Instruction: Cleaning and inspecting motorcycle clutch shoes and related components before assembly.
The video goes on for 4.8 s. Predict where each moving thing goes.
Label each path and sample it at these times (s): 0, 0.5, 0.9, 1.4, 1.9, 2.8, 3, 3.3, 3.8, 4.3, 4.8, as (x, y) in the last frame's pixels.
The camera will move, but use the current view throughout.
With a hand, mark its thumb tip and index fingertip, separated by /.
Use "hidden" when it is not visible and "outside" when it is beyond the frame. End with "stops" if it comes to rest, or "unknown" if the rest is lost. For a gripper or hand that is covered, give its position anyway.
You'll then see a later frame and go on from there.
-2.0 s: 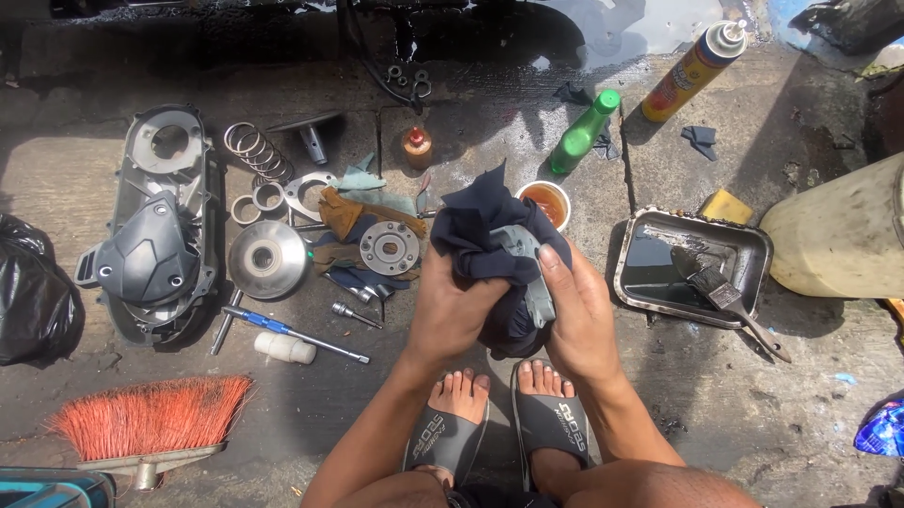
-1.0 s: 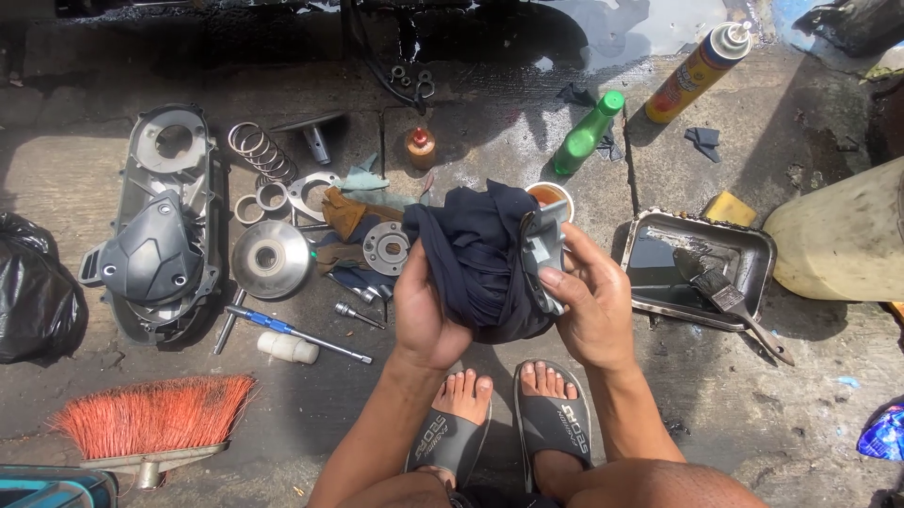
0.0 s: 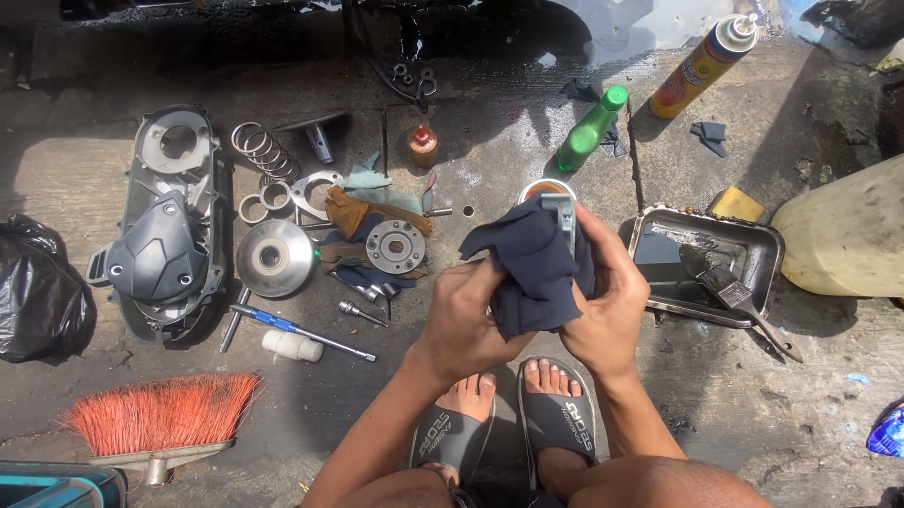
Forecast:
dark navy cloth: (525, 264) (462, 271) (427, 262) (552, 247) (446, 273) (468, 249) (461, 244) (455, 219) (449, 211) (455, 215) (442, 232)
curved grey clutch shoe with brown lining: (561, 219) (551, 246) (599, 226) (625, 196) (577, 226) (526, 265) (514, 260) (512, 242) (503, 238) (488, 253) (489, 281)
left hand: (547, 308)/(527, 287) (398, 238)/(439, 217) (328, 249)/(387, 212) (572, 307)/(579, 267) (506, 282)/(506, 225) (479, 256)/(462, 228) (468, 255)/(457, 233) (493, 245)/(477, 216) (470, 208)/(474, 207) (455, 230)/(467, 221) (457, 235)/(471, 233)
right hand: (538, 257)/(564, 209) (566, 262)/(538, 234) (619, 227)/(597, 187) (603, 213)/(611, 183) (586, 223)/(578, 196) (516, 286)/(510, 256) (521, 284)/(507, 254) (510, 276)/(528, 226) (503, 275)/(518, 227) (496, 284)/(510, 242) (504, 284)/(500, 272)

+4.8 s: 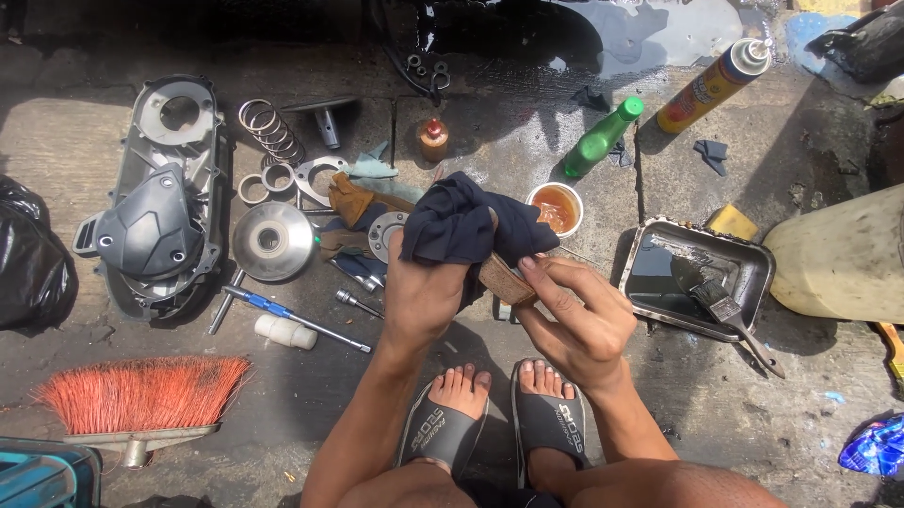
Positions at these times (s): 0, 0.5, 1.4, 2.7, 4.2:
dark navy cloth: (463, 226) (469, 212) (493, 225) (514, 234) (484, 259)
curved grey clutch shoe with brown lining: (506, 278) (508, 253) (547, 214) (586, 232) (578, 254)
left hand: (479, 229)/(492, 229) (394, 189)/(466, 186) (528, 233)/(525, 255) (543, 298)/(552, 264) (445, 266)/(468, 252)
right hand: (519, 282)/(519, 269) (510, 285)/(526, 256) (528, 260)/(548, 219) (601, 250)/(556, 242) (597, 245)/(555, 259)

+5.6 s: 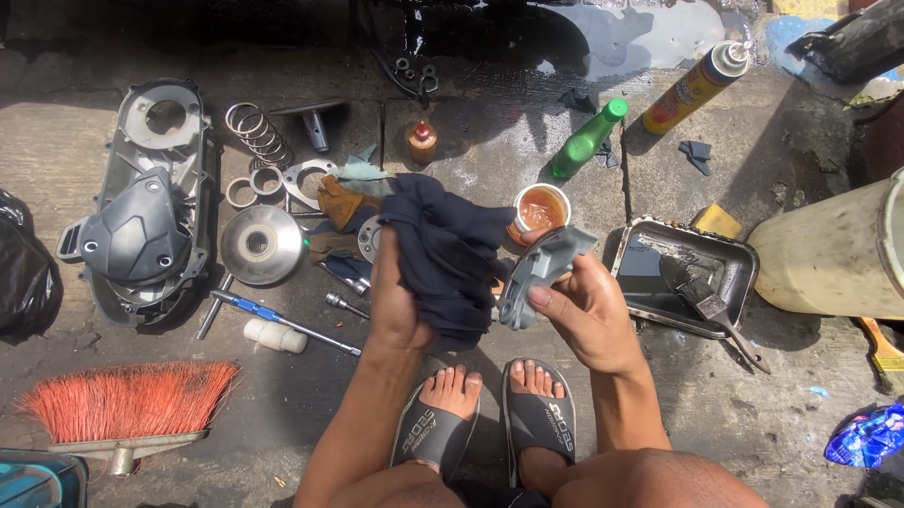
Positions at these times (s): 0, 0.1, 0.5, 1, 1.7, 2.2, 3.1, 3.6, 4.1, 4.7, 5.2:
dark navy cloth: (445, 257) (420, 259) (523, 249) (506, 281) (469, 266) (485, 303) (497, 288) (504, 266) (506, 266) (506, 268) (514, 242)
curved grey clutch shoe with brown lining: (540, 268) (557, 266) (602, 234) (567, 239) (483, 202) (492, 240) (560, 271) (559, 294) (562, 288) (567, 252) (563, 245)
left hand: (386, 223)/(423, 216) (404, 235)/(435, 215) (528, 294)/(553, 281) (526, 292)/(515, 257) (453, 257)/(468, 232) (454, 243)/(479, 243) (462, 244)/(524, 230) (514, 299)/(525, 279) (532, 301)/(529, 248) (524, 272)/(514, 264) (535, 290)/(533, 240)
right hand: (533, 295)/(527, 245) (543, 288)/(529, 248) (568, 272)/(568, 244) (550, 263)/(568, 260) (480, 330)/(483, 321) (568, 277)/(536, 235) (549, 287)/(566, 254) (533, 309)/(557, 278) (539, 308)/(557, 273) (587, 249)/(598, 244) (546, 248)/(555, 236)

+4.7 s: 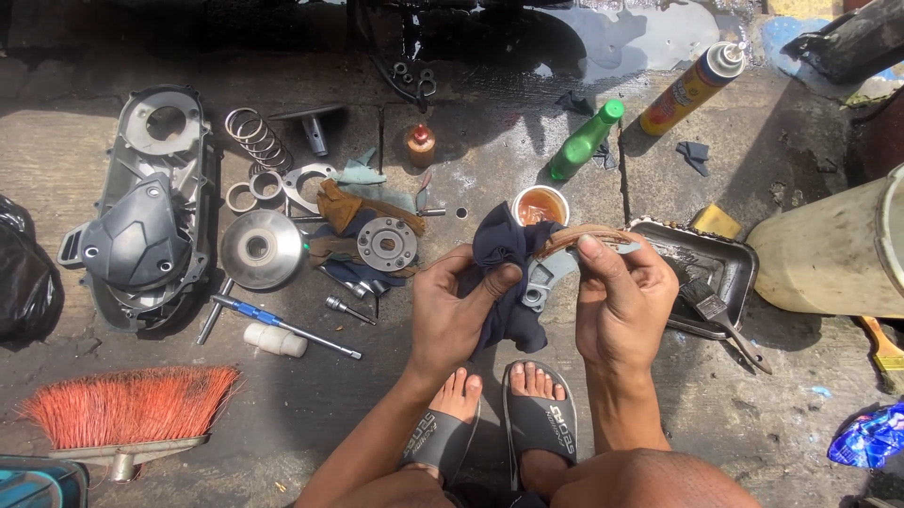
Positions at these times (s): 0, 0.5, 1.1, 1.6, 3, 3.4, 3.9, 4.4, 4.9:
dark navy cloth: (506, 268) (514, 242) (500, 282) (505, 288) (431, 248) (533, 276) (489, 239) (422, 217) (481, 243)
curved grey clutch shoe with brown lining: (568, 251) (563, 244) (546, 261) (549, 257) (553, 263) (525, 333) (509, 303) (469, 277) (519, 246)
left hand: (524, 272)/(514, 264) (535, 290)/(533, 240) (501, 287)/(516, 244) (513, 265)/(524, 243) (448, 317)/(463, 310) (505, 296)/(514, 280) (480, 237)/(494, 283) (394, 201)/(426, 238) (524, 297)/(498, 210)
right hand: (588, 248)/(599, 243) (546, 248)/(555, 236) (530, 267)/(544, 224) (547, 263)/(551, 230) (567, 274)/(543, 244) (523, 317)/(522, 299) (544, 250)/(489, 279) (459, 306)/(471, 270) (546, 261)/(487, 236)

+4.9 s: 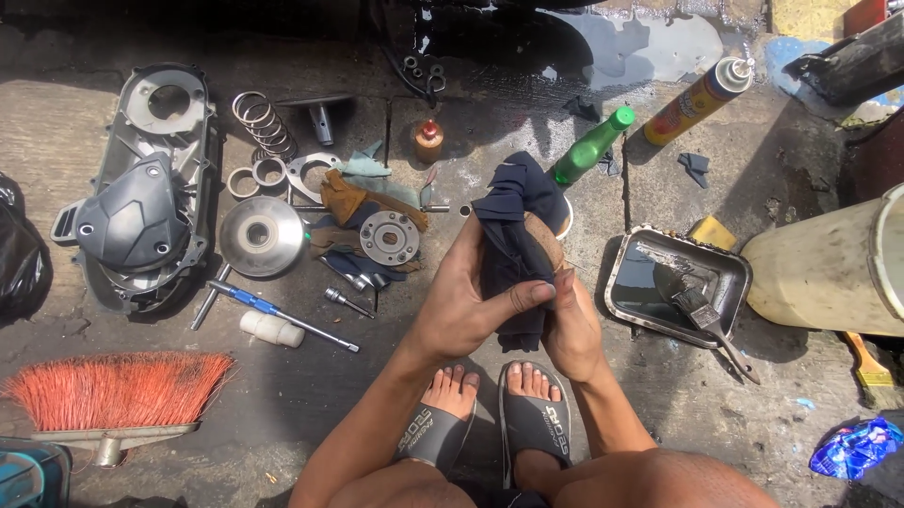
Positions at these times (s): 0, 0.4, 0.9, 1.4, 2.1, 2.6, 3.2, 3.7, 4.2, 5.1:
dark navy cloth: (511, 240) (487, 226) (529, 254) (458, 257) (491, 238) (510, 246) (504, 211) (489, 245) (492, 232) (452, 261)
curved grey clutch shoe with brown lining: (545, 247) (520, 264) (567, 219) (604, 218) (544, 246) (561, 256) (534, 261) (543, 232) (536, 246) (531, 270)
left hand: (552, 298)/(530, 209) (476, 207)/(492, 242) (553, 301)/(542, 284) (441, 259)/(453, 255) (509, 251)/(495, 234) (526, 270)/(505, 217) (495, 244)/(497, 213) (469, 239)/(467, 214) (521, 251)/(490, 193) (481, 255)/(469, 221)
right hand: (573, 264)/(513, 233) (549, 268)/(507, 291) (572, 264)/(539, 250) (635, 236)/(578, 222) (544, 267)/(510, 255) (582, 267)/(538, 294) (538, 284)/(533, 239) (563, 238)/(571, 276) (560, 252)/(521, 286) (559, 282)/(518, 247)

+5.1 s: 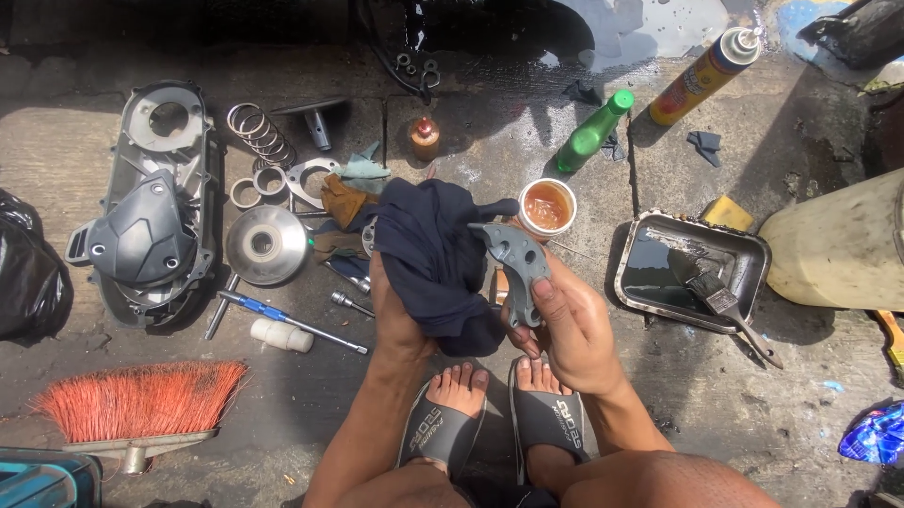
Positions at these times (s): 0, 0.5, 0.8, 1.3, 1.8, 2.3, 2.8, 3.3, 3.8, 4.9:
dark navy cloth: (438, 261) (475, 251) (463, 272) (467, 272) (447, 257) (469, 270) (496, 268) (500, 270) (494, 265) (496, 242)
curved grey clutch shoe with brown lining: (517, 265) (525, 279) (526, 286) (518, 290) (549, 274) (572, 308) (554, 271) (540, 250) (548, 250) (556, 227)
left hand: (466, 254)/(454, 220) (499, 302)/(479, 237) (475, 296)/(467, 261) (488, 315)/(480, 249) (447, 264)/(451, 236) (458, 255)/(470, 209) (490, 265)/(497, 248) (490, 250)/(513, 250) (486, 237)/(506, 239) (502, 242)/(508, 224)
right hand: (546, 276)/(504, 243) (531, 306)/(527, 235) (540, 310)/(516, 249) (525, 322)/(529, 253) (569, 294)/(551, 242) (607, 337)/(586, 271) (562, 306)/(569, 240) (544, 283)/(560, 228) (568, 272)/(549, 222) (566, 253)/(563, 198)

